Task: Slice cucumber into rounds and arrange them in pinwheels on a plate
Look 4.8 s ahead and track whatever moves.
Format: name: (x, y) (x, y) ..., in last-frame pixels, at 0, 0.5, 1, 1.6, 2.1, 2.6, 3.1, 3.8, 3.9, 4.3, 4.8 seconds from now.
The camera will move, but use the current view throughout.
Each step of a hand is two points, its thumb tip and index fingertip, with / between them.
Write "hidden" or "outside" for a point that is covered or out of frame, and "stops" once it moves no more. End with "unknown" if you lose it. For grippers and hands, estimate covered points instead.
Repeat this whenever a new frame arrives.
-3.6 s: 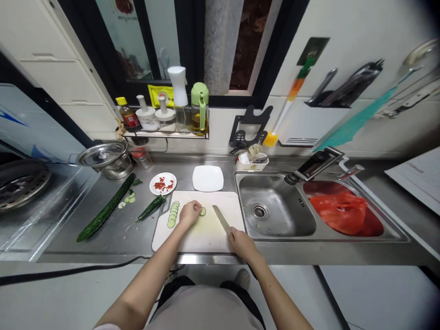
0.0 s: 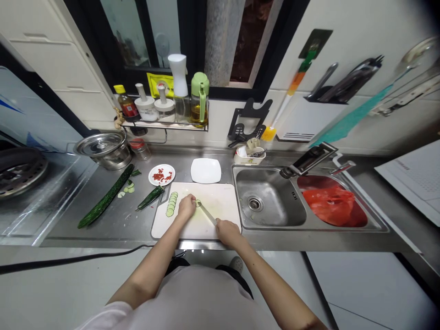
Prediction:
kitchen knife with black handle: (212, 219) (210, 217) (211, 218) (210, 217) (218, 225) (227, 223) (221, 221) (226, 215) (229, 213) (234, 210) (234, 207)
cucumber slice: (198, 204) (198, 203) (197, 203) (197, 203) (197, 204) (196, 207) (191, 210) (168, 214) stops
left hand: (193, 203)/(195, 200) (192, 202)/(195, 200) (192, 204)/(195, 197) (191, 203)/(195, 197) (194, 202)/(195, 197) (193, 204)/(196, 198) (188, 210)/(191, 206) (165, 214)/(166, 212) (165, 215)/(166, 212) (166, 216)/(166, 213) (169, 210)/(169, 208)
right hand: (219, 226)/(217, 226) (217, 224)/(215, 223) (218, 224)/(216, 224) (218, 223)/(215, 223) (222, 228)/(222, 229) (227, 227)/(227, 228) (225, 224)/(225, 226) (228, 216)/(229, 218) (231, 213)/(232, 215) (234, 208)/(233, 212) (233, 210)/(239, 205)

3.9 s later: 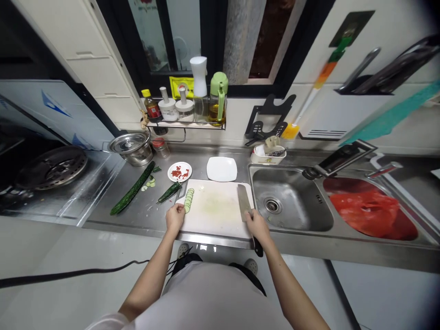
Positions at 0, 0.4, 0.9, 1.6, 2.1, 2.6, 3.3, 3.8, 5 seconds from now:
white square plate: (222, 169) (222, 169) (222, 169) (222, 169) (223, 169) (224, 177) (219, 198) stops
left hand: (183, 210)/(184, 208) (183, 210)/(184, 208) (186, 206)/(187, 203) (208, 184)/(205, 180) (209, 178)/(209, 179) (207, 188)/(206, 189) (200, 212)/(199, 212) (200, 213)/(199, 212) (186, 212)/(182, 212)
right hand: (247, 212)/(248, 214) (250, 207)/(250, 212) (250, 210)/(256, 205) (243, 183)/(245, 182) (237, 177)/(240, 178) (240, 189)/(240, 191) (236, 214)/(236, 217) (235, 214)/(236, 217) (238, 213)/(238, 211)

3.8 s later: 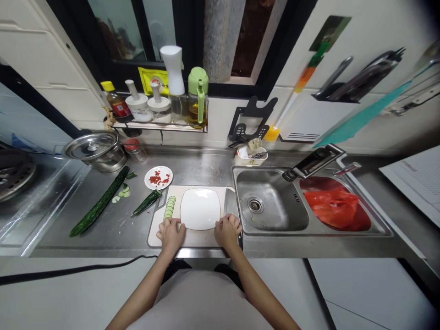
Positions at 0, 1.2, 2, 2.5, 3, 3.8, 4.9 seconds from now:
cucumber slice: hidden (166, 222) (191, 215) (196, 213) (199, 207) (198, 198) (199, 199)
left hand: (182, 224)/(180, 223) (165, 224)/(162, 224) (191, 217)/(189, 212) (193, 208)/(193, 208) (199, 209)/(194, 200) (196, 200)/(196, 194) (199, 200)/(198, 197)
right hand: (219, 221)/(219, 225) (221, 221)/(222, 218) (196, 215)/(193, 212) (201, 212)/(199, 213) (201, 211)/(201, 212) (202, 200)/(202, 203) (203, 206)/(200, 203)

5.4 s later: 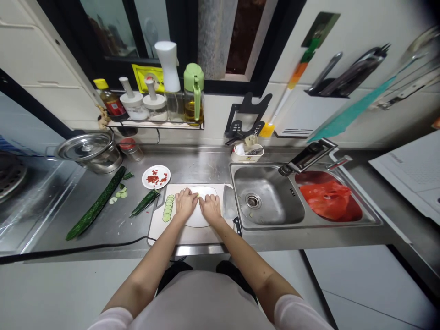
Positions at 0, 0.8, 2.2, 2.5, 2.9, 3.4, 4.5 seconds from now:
cucumber slice: (166, 218) (166, 218) (166, 217) (167, 217) (165, 217) (184, 212) (197, 195)
left hand: (198, 197)/(198, 194) (197, 192)/(197, 189) (169, 217)/(165, 214) (167, 220)/(162, 219) (167, 218)/(165, 218) (185, 213)/(183, 209) unknown
right hand: (201, 202)/(200, 199) (201, 198)/(200, 194) (209, 205)/(207, 205) (206, 207)/(204, 207) (206, 208)/(203, 206) (188, 209)/(186, 211) (203, 193)/(202, 194)

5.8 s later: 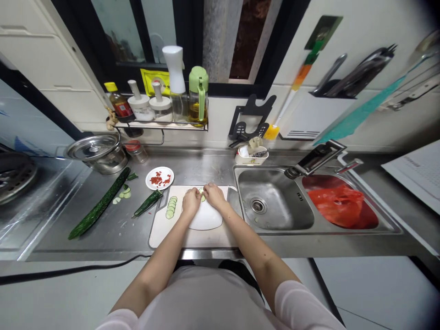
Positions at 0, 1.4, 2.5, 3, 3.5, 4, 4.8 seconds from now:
left hand: (199, 194)/(199, 195) (200, 194)/(198, 195) (198, 194)/(197, 194) (199, 195)/(198, 196) (199, 196)/(199, 197) (170, 208)/(171, 205) (169, 216)/(163, 216)
right hand: (204, 191)/(204, 191) (206, 198)/(208, 198) (206, 192)/(210, 191) (207, 193)/(210, 192) (208, 192)/(210, 192) (234, 205)/(231, 207) (221, 215)/(218, 217)

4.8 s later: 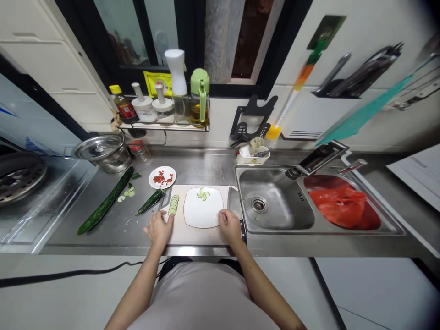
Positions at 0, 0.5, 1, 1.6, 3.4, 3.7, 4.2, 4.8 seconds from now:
cucumber slice: (171, 214) (173, 212) (195, 204) (202, 199) (214, 205) stops
left hand: (171, 214)/(166, 214) (171, 214)/(170, 213) (193, 202)/(191, 199) (196, 197)/(198, 197) (215, 207)/(212, 200) (212, 207)/(214, 203) stops
right hand: (222, 214)/(219, 216) (222, 215)/(220, 217) (207, 203)/(205, 200) (206, 199)/(205, 201) (218, 209)/(217, 210) (218, 208)/(218, 209) (218, 212)/(216, 210) (217, 212)/(217, 207)

